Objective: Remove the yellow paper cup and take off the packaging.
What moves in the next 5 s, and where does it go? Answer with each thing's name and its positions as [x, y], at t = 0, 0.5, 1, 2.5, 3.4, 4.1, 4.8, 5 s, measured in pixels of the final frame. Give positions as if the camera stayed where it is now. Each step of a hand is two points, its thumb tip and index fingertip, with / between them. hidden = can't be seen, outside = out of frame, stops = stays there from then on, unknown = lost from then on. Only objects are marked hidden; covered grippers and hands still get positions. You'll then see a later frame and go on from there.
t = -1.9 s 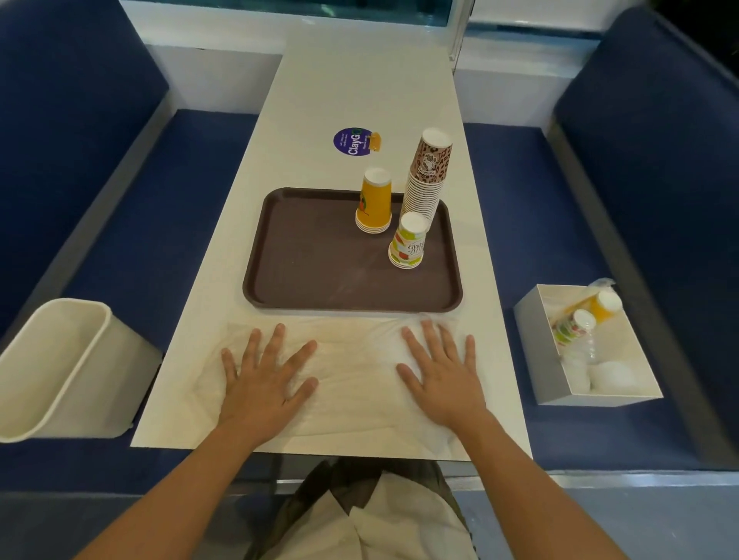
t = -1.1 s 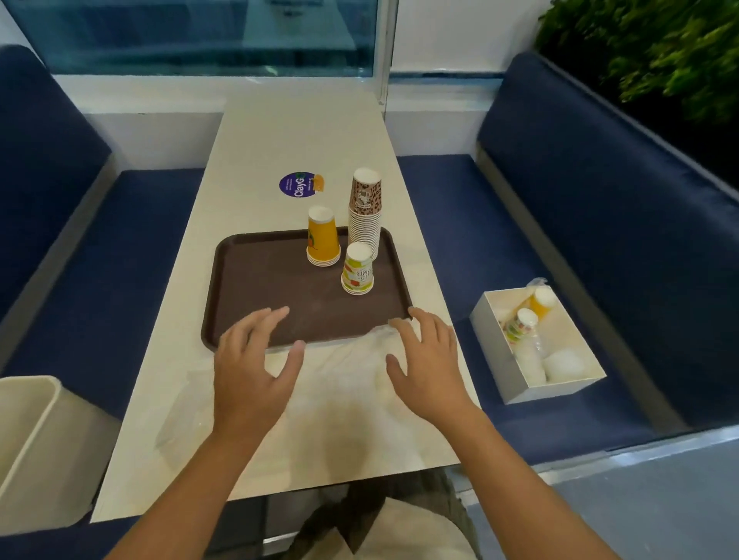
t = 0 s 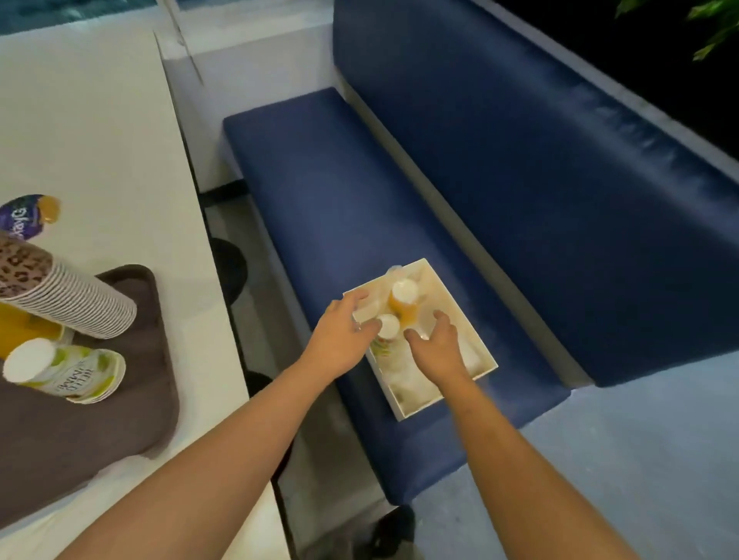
stack of yellow paper cups in plastic sleeve: [402, 305] [411, 300] [484, 298] outside outside outside outside outside
left hand: [379, 319]/[369, 291] [402, 283]/[407, 280] [368, 277]/[366, 268] unknown
right hand: [407, 323]/[435, 308] [400, 304]/[407, 281] [518, 307]/[548, 296] outside outside outside outside outside

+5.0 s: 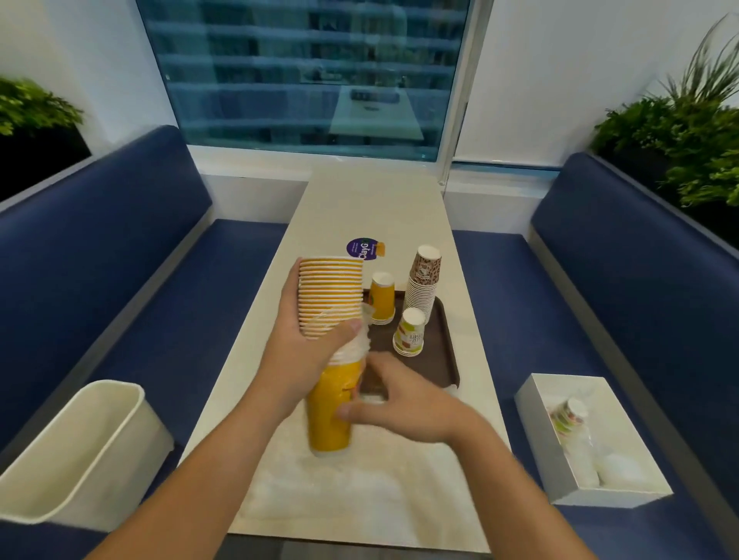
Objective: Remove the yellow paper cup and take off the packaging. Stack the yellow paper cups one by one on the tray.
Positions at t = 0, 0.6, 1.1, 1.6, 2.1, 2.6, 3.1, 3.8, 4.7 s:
stack of yellow paper cups in plastic sleeve: [333, 352] [261, 360] [295, 296] [297, 299] [295, 306] [299, 308] [299, 309] [298, 303] [300, 301]
yellow paper cup: hidden [309, 271] [344, 259] [362, 249] [375, 270] [360, 286] [360, 286] [360, 286] hidden
yellow paper cup: hidden hidden hidden hidden hidden hidden [328, 232] [365, 246] [348, 244]
left hand: [363, 316]/[306, 257] [305, 347]/[279, 270] [330, 291]/[321, 239] [323, 288]/[312, 241] [319, 289]/[304, 250] [327, 293]/[309, 256] [330, 300]/[315, 256] [323, 288]/[307, 247] [330, 292]/[316, 248]
right hand: [329, 403]/[341, 349] [341, 257]/[330, 251] [360, 277]/[332, 239] [354, 262]/[358, 222] [366, 268]/[380, 252] [343, 255]/[343, 259] [347, 260]/[329, 237] [362, 276]/[386, 241] [328, 256]/[325, 244]

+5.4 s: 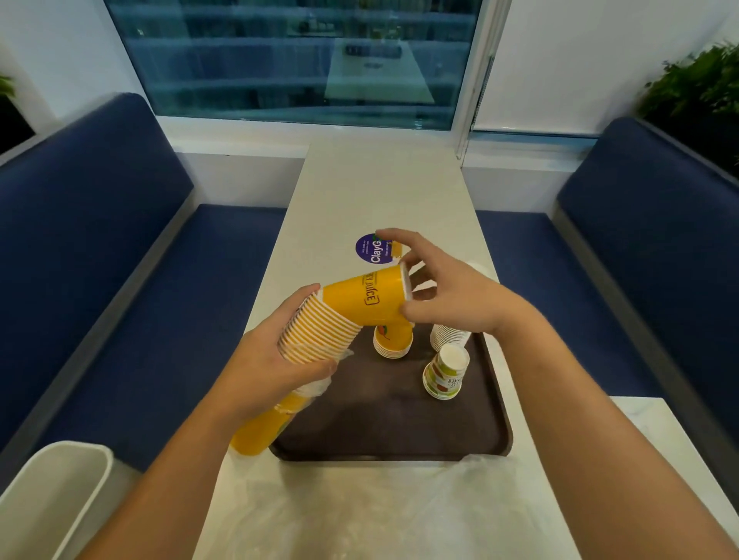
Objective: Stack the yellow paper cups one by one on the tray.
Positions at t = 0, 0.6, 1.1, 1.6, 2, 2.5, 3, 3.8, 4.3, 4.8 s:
yellow paper cup: [368, 296] [391, 272] [391, 320] [389, 327] [389, 327] [389, 327] hidden hidden hidden hidden
yellow paper cup: hidden hidden hidden hidden [355, 299] [405, 277] [388, 327] [388, 327] hidden hidden
yellow paper cup: hidden hidden hidden hidden hidden hidden hidden [362, 282] [398, 301] [402, 318]
left hand: [340, 359]/[315, 284] [336, 351]/[307, 280] [345, 350]/[317, 285] [347, 354]/[318, 287] [349, 366]/[329, 300] [342, 352]/[316, 285] [346, 349]/[317, 283] [334, 360]/[307, 292] [348, 355]/[322, 290] [348, 358]/[319, 292]
right hand: [395, 311]/[379, 236] [382, 299]/[392, 215] [392, 318]/[403, 291] [349, 305]/[346, 313] [369, 332]/[331, 289] [386, 293]/[419, 258] [359, 295]/[354, 291] [384, 306]/[388, 253] [385, 304]/[425, 259] [351, 312]/[345, 322]

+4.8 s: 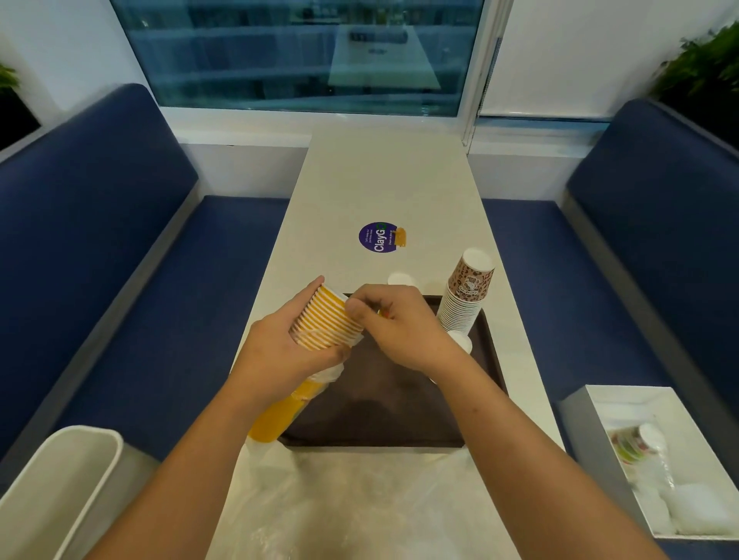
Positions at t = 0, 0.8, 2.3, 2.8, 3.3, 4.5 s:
stack of yellow paper cups in plastic sleeve: [305, 364] [295, 364] [289, 369] [309, 365] [307, 374] [310, 361]
yellow paper cup: hidden [392, 246] [392, 315] hidden hidden hidden
yellow paper cup: hidden hidden [382, 254] [396, 290] [395, 296] [395, 296]
left hand: [348, 343]/[319, 278] [339, 343]/[313, 280] [335, 344]/[308, 284] [351, 342]/[317, 284] [355, 351]/[326, 295] [353, 333]/[321, 278]
right hand: [351, 298]/[344, 308] [388, 277]/[412, 234] [382, 287]/[399, 237] [381, 286]/[428, 246] [343, 316]/[339, 318] [384, 283]/[426, 250]

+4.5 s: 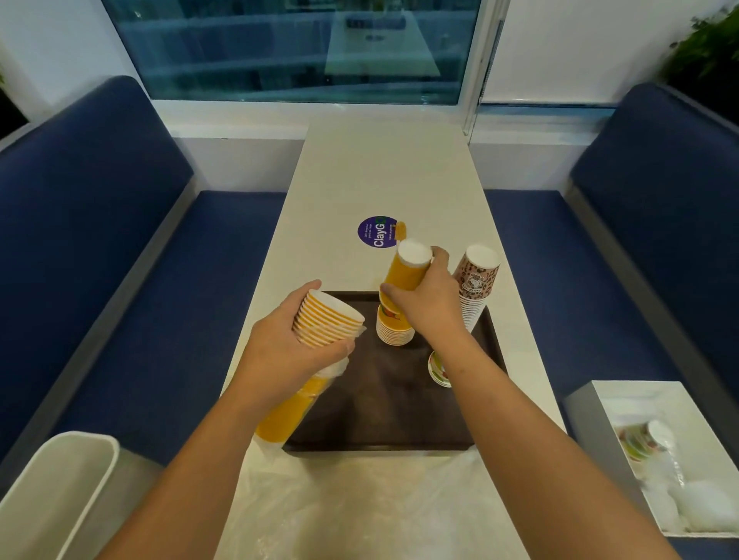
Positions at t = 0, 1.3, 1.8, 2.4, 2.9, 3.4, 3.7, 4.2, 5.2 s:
stack of yellow paper cups in plastic sleeve: [307, 367] [291, 371] [300, 364] [289, 376] [287, 375] [301, 368] [296, 370] [284, 384] [301, 369]
yellow paper cup: [406, 275] [389, 316] hidden hidden hidden hidden hidden hidden hidden
yellow paper cup: hidden [369, 264] [399, 286] hidden hidden hidden hidden hidden hidden
yellow paper cup: hidden hidden hidden [330, 300] [356, 261] [399, 283] [400, 285] hidden hidden
yellow paper cup: hidden hidden hidden hidden hidden hidden hidden [316, 316] [389, 302]
left hand: [352, 337]/[317, 279] [341, 343]/[311, 285] [345, 335]/[316, 281] [342, 344]/[312, 282] [338, 343]/[308, 281] [347, 337]/[306, 274] [352, 337]/[305, 286] [343, 353]/[307, 292] [351, 343]/[304, 293]
right hand: [384, 282]/[427, 247] [381, 296]/[388, 239] [379, 283]/[427, 242] [350, 273]/[344, 279] [366, 288]/[375, 231] [390, 285]/[432, 246] [328, 310]/[326, 312] [349, 293]/[324, 256] [361, 286]/[385, 251]

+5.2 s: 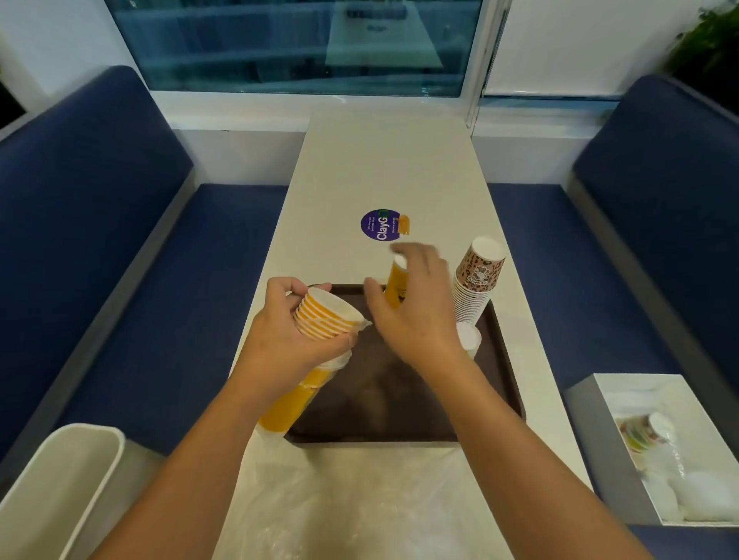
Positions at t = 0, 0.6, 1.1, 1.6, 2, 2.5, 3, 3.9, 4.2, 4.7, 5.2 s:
stack of yellow paper cups in plastic sleeve: [308, 360] [289, 378] [285, 368] [309, 356] [302, 358] [290, 376] [281, 383] [298, 360] [299, 363] [286, 375] [291, 351]
yellow paper cup: hidden [329, 312] [383, 220] [406, 274] [392, 278] [395, 279] hidden hidden hidden hidden hidden
yellow paper cup: hidden hidden hidden hidden hidden [300, 325] [318, 306] [383, 300] stops
yellow paper cup: hidden hidden hidden hidden hidden hidden hidden hidden [316, 307] [336, 296] [399, 224]
left hand: [359, 334]/[311, 285] [346, 349]/[317, 290] [336, 337]/[288, 263] [355, 324]/[311, 257] [348, 329]/[298, 271] [347, 340]/[312, 288] [338, 338]/[305, 276] [351, 333]/[307, 271] [359, 343]/[319, 276] [344, 343]/[312, 283] [334, 317]/[298, 262]
right hand: [368, 278]/[392, 242] [333, 304]/[323, 255] [382, 257]/[407, 194] [388, 290]/[443, 242] [382, 289]/[408, 242] [321, 318]/[317, 318] [351, 308]/[316, 262] [346, 290]/[357, 265] [328, 319]/[325, 325] [358, 295]/[340, 246] [366, 242]/[413, 200]

